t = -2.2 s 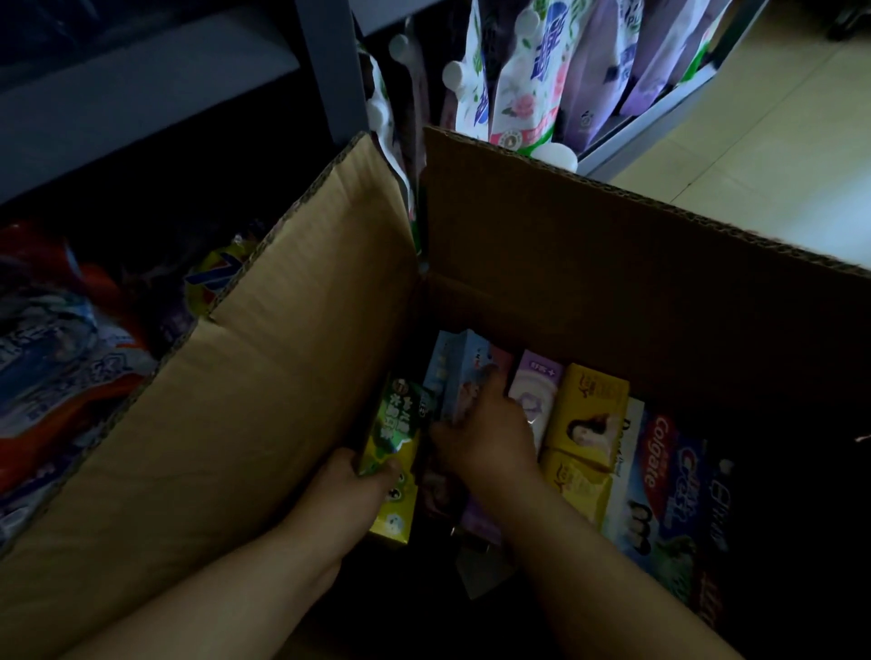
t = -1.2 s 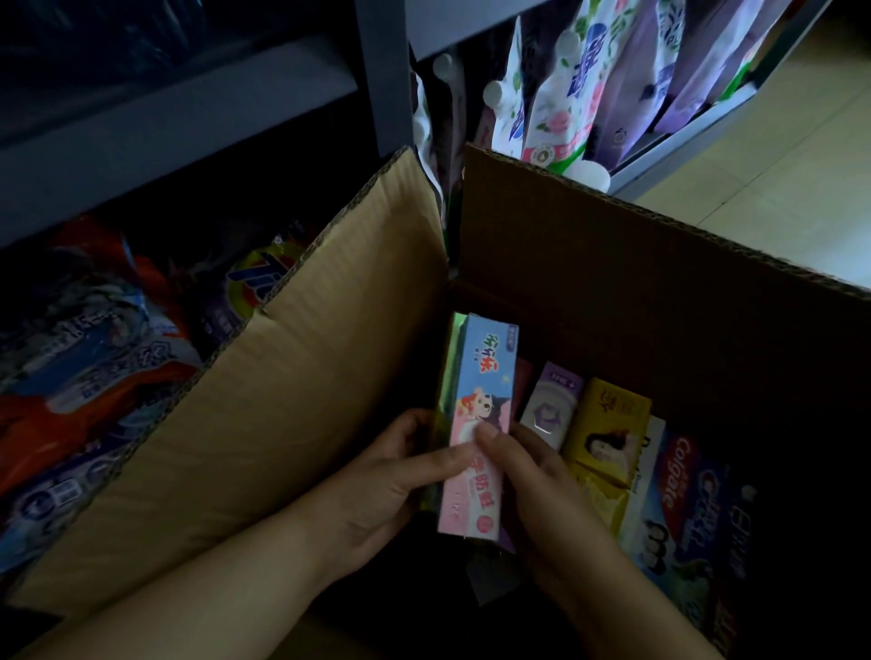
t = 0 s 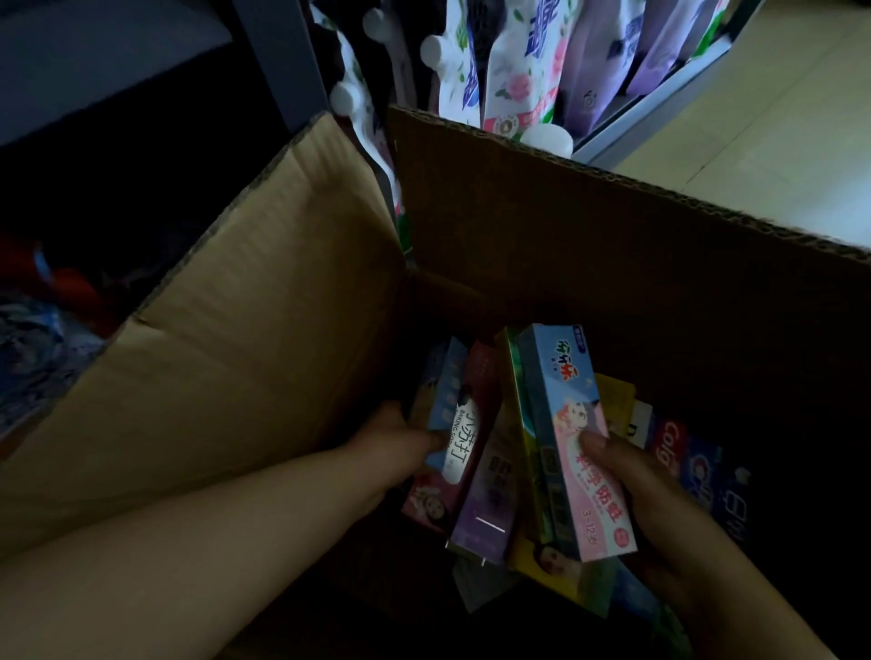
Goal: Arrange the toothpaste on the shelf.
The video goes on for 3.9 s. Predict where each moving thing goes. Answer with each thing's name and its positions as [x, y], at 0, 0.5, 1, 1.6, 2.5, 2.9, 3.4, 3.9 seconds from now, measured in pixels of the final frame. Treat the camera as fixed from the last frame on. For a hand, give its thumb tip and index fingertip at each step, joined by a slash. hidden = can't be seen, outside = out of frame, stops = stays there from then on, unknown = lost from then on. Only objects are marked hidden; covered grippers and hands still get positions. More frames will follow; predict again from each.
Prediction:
green and yellow children's toothpaste box: [525, 435] [477, 418] hidden hidden hidden hidden hidden hidden
blue and pink children's toothpaste box: [576, 441] [545, 414] hidden hidden hidden hidden hidden hidden
blue and orange children's toothpaste box: [437, 401] [407, 398] hidden hidden hidden hidden hidden hidden
right hand: [574, 441]/[544, 437] [542, 414]/[509, 440] unknown

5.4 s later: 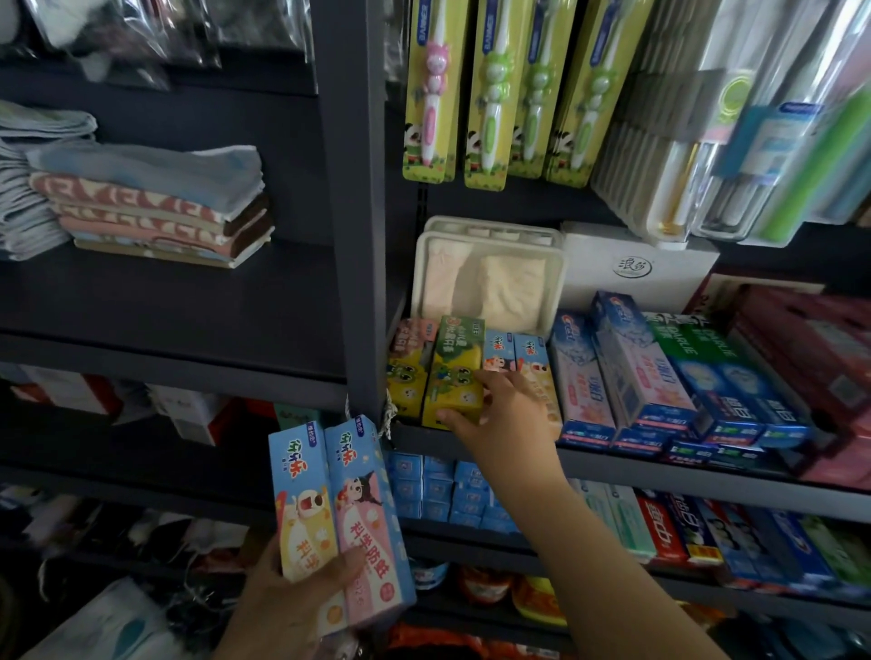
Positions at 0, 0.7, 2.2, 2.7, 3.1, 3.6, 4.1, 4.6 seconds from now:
blue and pink children's toothpaste box: hidden [436, 523] [506, 372] [508, 370] [508, 370] [508, 370] [508, 370] hidden
blue and orange children's toothpaste box: hidden [380, 531] [411, 494] [521, 455] [554, 381] [549, 374] [548, 378] hidden
right hand: [438, 403]/[477, 365] [455, 593]/[467, 571] [523, 385]/[518, 384] [510, 532]/[518, 511] [564, 393]/[562, 396] [561, 398]/[568, 394] [576, 437]/[579, 432] outside

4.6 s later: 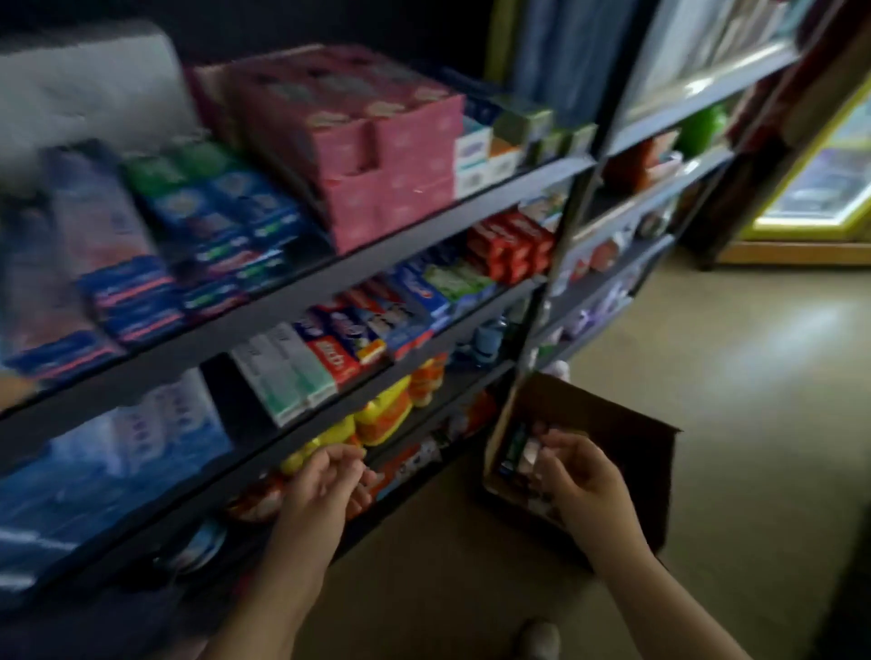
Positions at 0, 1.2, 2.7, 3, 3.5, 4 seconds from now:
left hand: [355, 460]/[368, 465] [535, 447]/[538, 446] [508, 457]/[507, 461] [511, 461]/[503, 460] [518, 464]/[509, 464] [519, 461]/[505, 458]
right hand: [539, 451]/[537, 446] [571, 457]/[572, 456] [542, 457]/[540, 455] stops

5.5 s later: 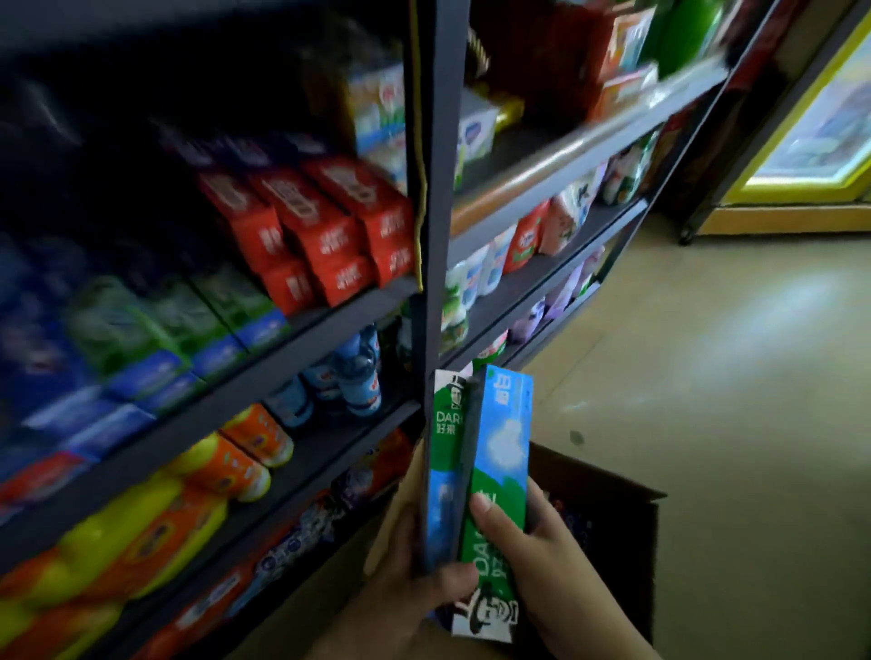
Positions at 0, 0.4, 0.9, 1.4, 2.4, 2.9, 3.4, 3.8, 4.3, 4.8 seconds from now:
green and blue Darlie toothpaste box: [495, 501] outside hidden hidden hidden hidden hidden hidden hidden hidden
green and blue Darlie toothpaste box: [445, 476] outside hidden hidden hidden hidden hidden hidden hidden hidden
right hand: [463, 513]/[463, 464] outside unknown

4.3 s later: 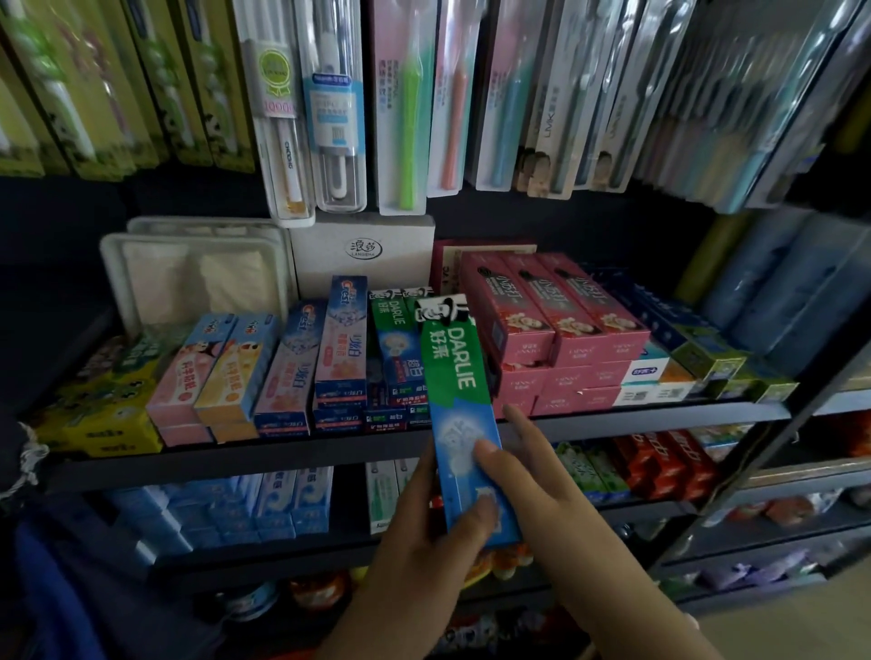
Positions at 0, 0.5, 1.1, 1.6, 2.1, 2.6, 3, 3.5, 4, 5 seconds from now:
green and blue Darlie toothpaste box: [464, 415] [496, 376] [501, 378] [473, 373] [468, 364] [461, 347] [462, 347] [460, 341] [460, 341] hidden
green and blue Darlie toothpaste box: [444, 449] [472, 405] [476, 403] [466, 408] [464, 397] [463, 384] [465, 386] [469, 402] [469, 402] hidden
left hand: [491, 485]/[466, 430] [441, 400]/[435, 381] [409, 384]/[421, 370] [414, 380]/[418, 365] [427, 401]/[430, 373] [438, 402]/[433, 376] [436, 403]/[433, 376] [453, 425]/[460, 370] [454, 414]/[466, 369] outside
right hand: [485, 448]/[490, 387] [523, 410]/[494, 422] [524, 409]/[498, 418] [484, 398]/[471, 414] [487, 407]/[491, 436] [475, 385]/[474, 414] [468, 408]/[468, 416] [478, 422]/[480, 417] [490, 431]/[487, 426] outside

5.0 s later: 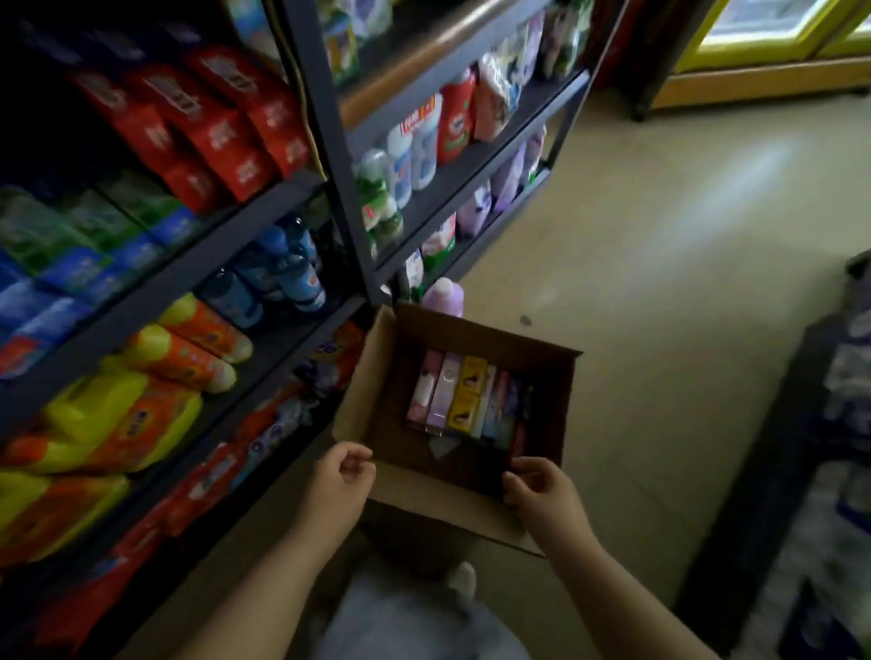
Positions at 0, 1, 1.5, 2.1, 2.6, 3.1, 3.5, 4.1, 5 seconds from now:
pink baking soda toothpaste box: [425, 386] [426, 388] [426, 390] [427, 385] [453, 393] [454, 395] [450, 386] [462, 394] [463, 392]
pink baking soda toothpaste box: hidden hidden hidden hidden [423, 392] [423, 393] [429, 390] [442, 403] [443, 398]
left hand: [371, 465]/[375, 455] [421, 398]/[415, 397] [416, 407]/[414, 403] [419, 398]/[425, 403] [419, 413]/[421, 415] [421, 406]/[424, 404] [429, 410]/[428, 403] [419, 399]/[417, 396] [421, 404]/[421, 403]
right hand: [501, 473]/[507, 462] [444, 389]/[439, 386] [449, 395]/[442, 394] [437, 393]/[441, 392] [449, 398]/[448, 397] [450, 400]/[447, 402] [445, 392]/[439, 394] [450, 404]/[452, 388] [450, 400]/[451, 388]

